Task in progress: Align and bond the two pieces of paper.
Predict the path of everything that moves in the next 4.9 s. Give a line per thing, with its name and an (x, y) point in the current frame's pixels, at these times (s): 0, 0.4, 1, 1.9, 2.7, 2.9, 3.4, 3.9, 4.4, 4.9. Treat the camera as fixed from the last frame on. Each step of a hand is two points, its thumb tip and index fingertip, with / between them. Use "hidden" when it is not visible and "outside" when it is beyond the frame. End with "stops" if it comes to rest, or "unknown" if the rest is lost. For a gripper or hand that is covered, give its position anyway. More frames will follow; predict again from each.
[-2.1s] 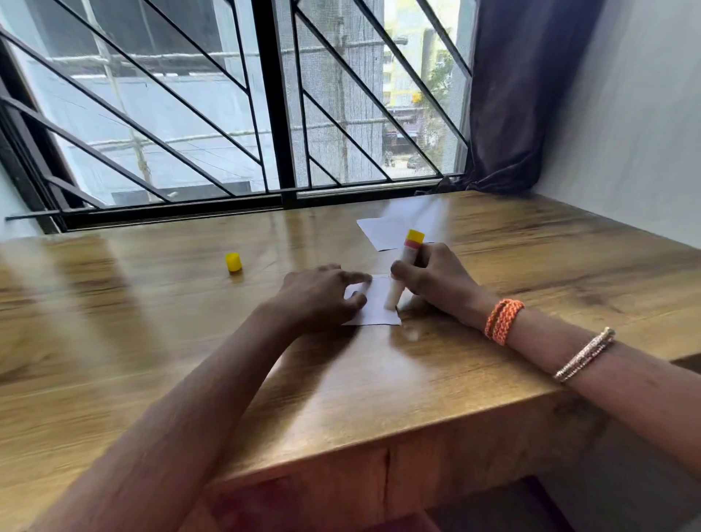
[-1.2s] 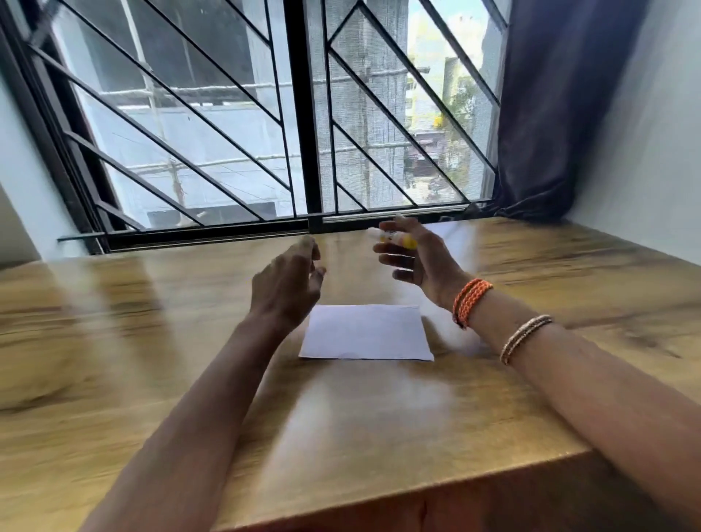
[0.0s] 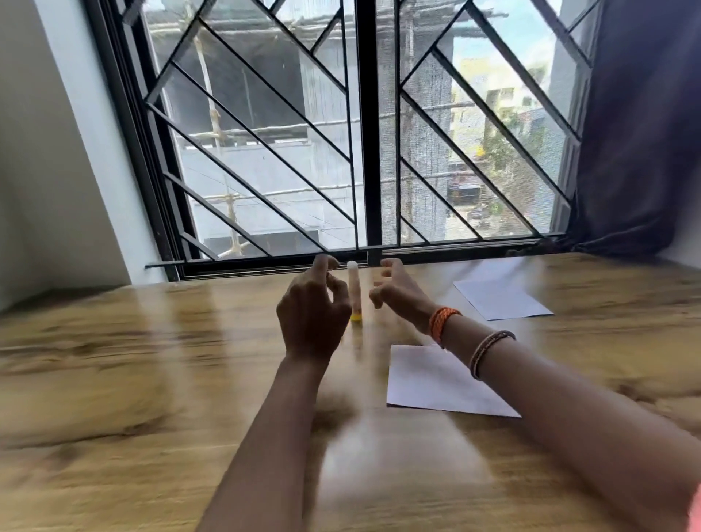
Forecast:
white paper piece: (502, 298) (502, 298) (499, 295) (495, 287) (447, 351) (451, 359) (454, 355) (452, 356) (452, 362) (451, 367)
left hand: (329, 278)/(335, 265) (423, 304)/(435, 282) (518, 323)/(497, 315) (476, 265)/(449, 268) (396, 342)/(391, 354) (395, 350)/(391, 364) (366, 352)/(380, 355) (380, 369)/(392, 357) (380, 370)/(385, 355) (382, 372)/(391, 359)
right hand: (370, 301)/(377, 266) (517, 288)/(524, 287) (519, 305)/(525, 304) (508, 293)/(506, 291) (478, 320)/(482, 323) (479, 325)/(489, 335) (494, 346)/(500, 344) (487, 352)/(496, 346) (483, 349)/(498, 343) (481, 353)/(500, 351)

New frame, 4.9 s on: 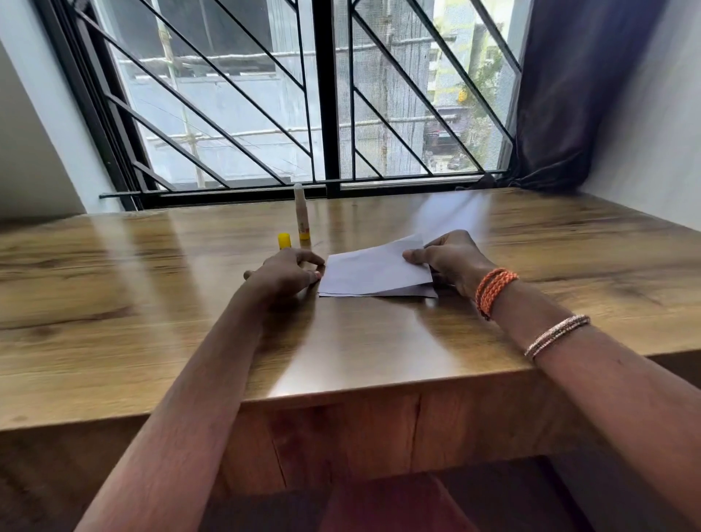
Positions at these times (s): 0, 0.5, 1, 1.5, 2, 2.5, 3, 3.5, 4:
left hand: (319, 275)/(328, 266) (324, 278)/(320, 263) (329, 287)/(330, 263) (327, 300)/(335, 252) (323, 290)/(319, 245) (305, 280)/(320, 270) (312, 284)/(323, 268) (313, 284)/(325, 267) (330, 286)/(321, 272)

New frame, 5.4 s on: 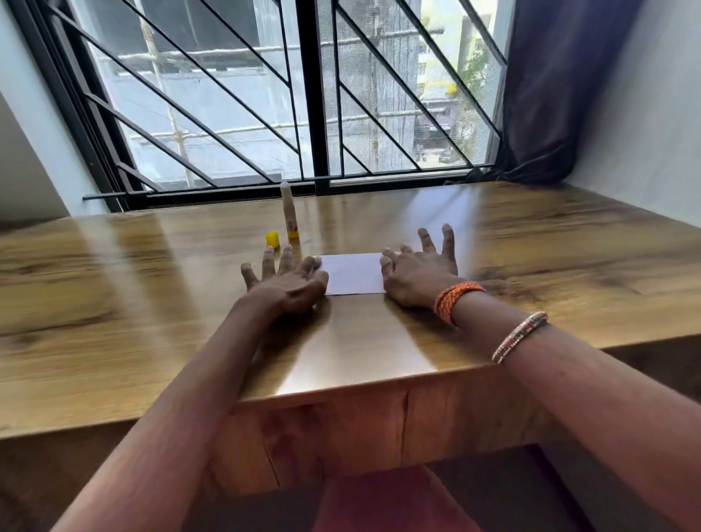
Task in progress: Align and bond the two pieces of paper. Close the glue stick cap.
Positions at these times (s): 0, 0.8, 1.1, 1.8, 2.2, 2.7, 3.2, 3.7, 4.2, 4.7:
white paper piece: (365, 273) (365, 273) (365, 273) (365, 273) (365, 273) (367, 261) (372, 257) (350, 217) (363, 216) (469, 244)
left hand: (320, 271)/(317, 255) (319, 279)/(315, 257) (322, 281)/(317, 260) (325, 285)/(308, 257) (328, 245)/(313, 239) (341, 256)/(322, 253) (342, 225)/(346, 221) (298, 199)/(303, 186) (344, 232)/(342, 234) (466, 257)/(462, 258)
right hand: (384, 257)/(387, 245) (322, 290)/(331, 272) (374, 295)/(370, 277) (349, 262)/(363, 244) (381, 251)/(395, 237) (382, 239)/(389, 236) (354, 231)/(358, 238) (382, 218)/(382, 224) (387, 220)/(390, 212) (503, 206)/(486, 211)

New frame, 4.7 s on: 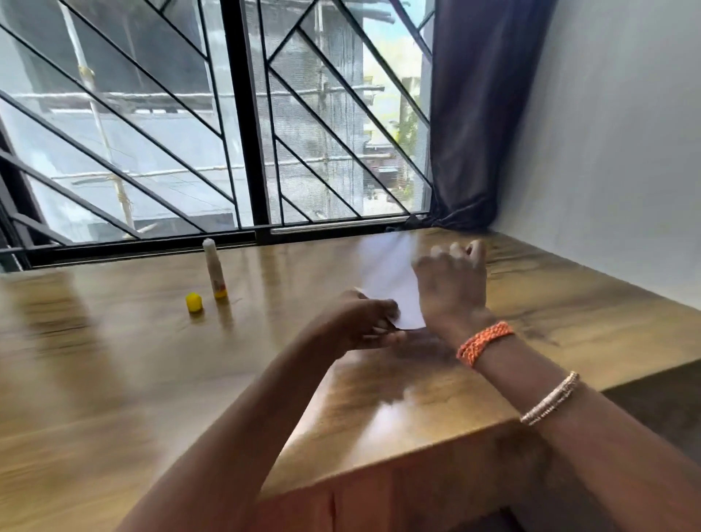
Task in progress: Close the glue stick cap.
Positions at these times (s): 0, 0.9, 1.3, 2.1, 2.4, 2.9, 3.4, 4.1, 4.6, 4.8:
white glue stick with yellow base: (215, 270) (215, 270) (215, 270) (209, 249) (211, 249) (219, 241) (224, 242) (225, 245) (229, 259) (229, 257)
white paper piece: (401, 302) (448, 327) stops
left hand: (398, 316)/(393, 319) (209, 266)/(208, 259) (229, 265)/(213, 263) (212, 256)/(223, 250) (215, 251)/(228, 251) (224, 233)/(241, 234) (226, 229)/(242, 240) (230, 233)/(243, 247) (233, 247)/(241, 262) (239, 249)/(251, 257)
right hand: (428, 264)/(415, 268) (257, 271)/(252, 245) (234, 272)/(242, 255) (220, 249)/(236, 246) (220, 250)/(236, 251) (221, 241)/(248, 253) (231, 255)/(238, 245) (233, 248)/(249, 248) (236, 265)/(252, 261) (243, 258)/(257, 264)

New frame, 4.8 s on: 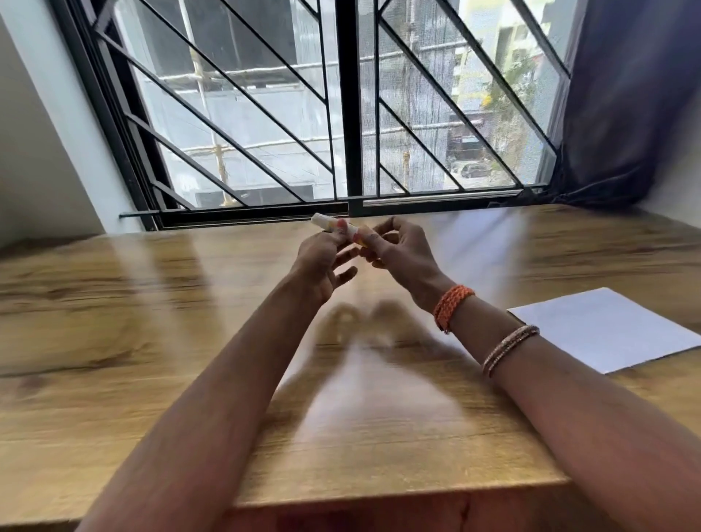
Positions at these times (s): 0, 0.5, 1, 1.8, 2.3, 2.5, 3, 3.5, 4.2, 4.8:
white glue stick with yellow base: (341, 228) (347, 216) (352, 221) (353, 233) (353, 237) (353, 241) (356, 227) (354, 230) (352, 227) (346, 226)
left hand: (350, 220)/(361, 229) (354, 220)/(364, 219) (358, 212)/(366, 228) (354, 213)/(361, 231) (354, 218)/(360, 238) (355, 220)/(355, 240) (354, 213)/(364, 234) (353, 205)/(362, 231) (348, 209)/(353, 232) (345, 211)/(355, 229)
right hand: (356, 230)/(369, 237) (358, 222)/(373, 232) (369, 230)/(372, 220) (356, 239)/(365, 227) (353, 246)/(367, 234) (358, 228)/(364, 243) (358, 236)/(375, 235) (361, 241)/(360, 225) (351, 237)/(367, 223) (354, 227)/(369, 228)

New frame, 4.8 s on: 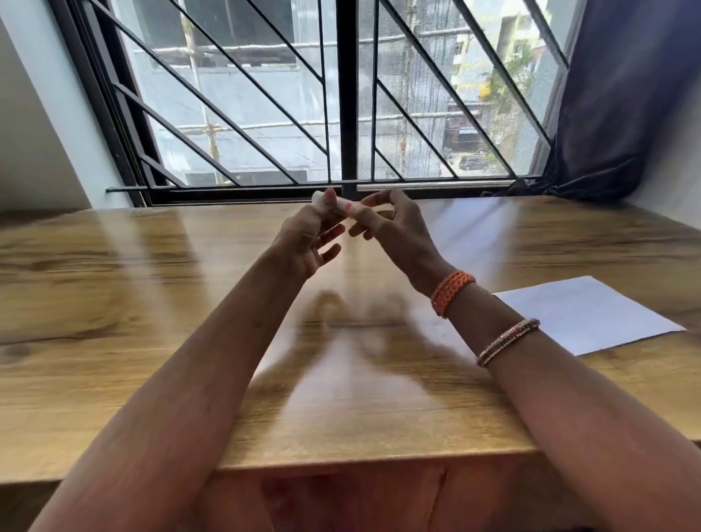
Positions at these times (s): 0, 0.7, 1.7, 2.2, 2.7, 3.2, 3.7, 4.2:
white glue stick with yellow base: (338, 205) (345, 206) (282, 209) (269, 234) (289, 240) (316, 223) (342, 238) (371, 259)
yellow glue stick cap: hidden hidden (289, 250) (289, 250) (307, 239) (336, 220) (359, 237) (368, 231)
left hand: (339, 190)/(348, 209) (345, 197)/(353, 208) (296, 210)/(283, 210) (268, 235)/(264, 230) (292, 236)/(291, 228) (329, 228)/(328, 220) (364, 240)/(360, 227) (375, 246)/(375, 254)
right hand: (347, 206)/(361, 208) (367, 197)/(358, 215) (299, 273)/(321, 248) (281, 251)/(301, 239) (300, 243)/(308, 232) (334, 226)/(334, 222) (360, 222)/(362, 240) (496, 271)/(496, 267)

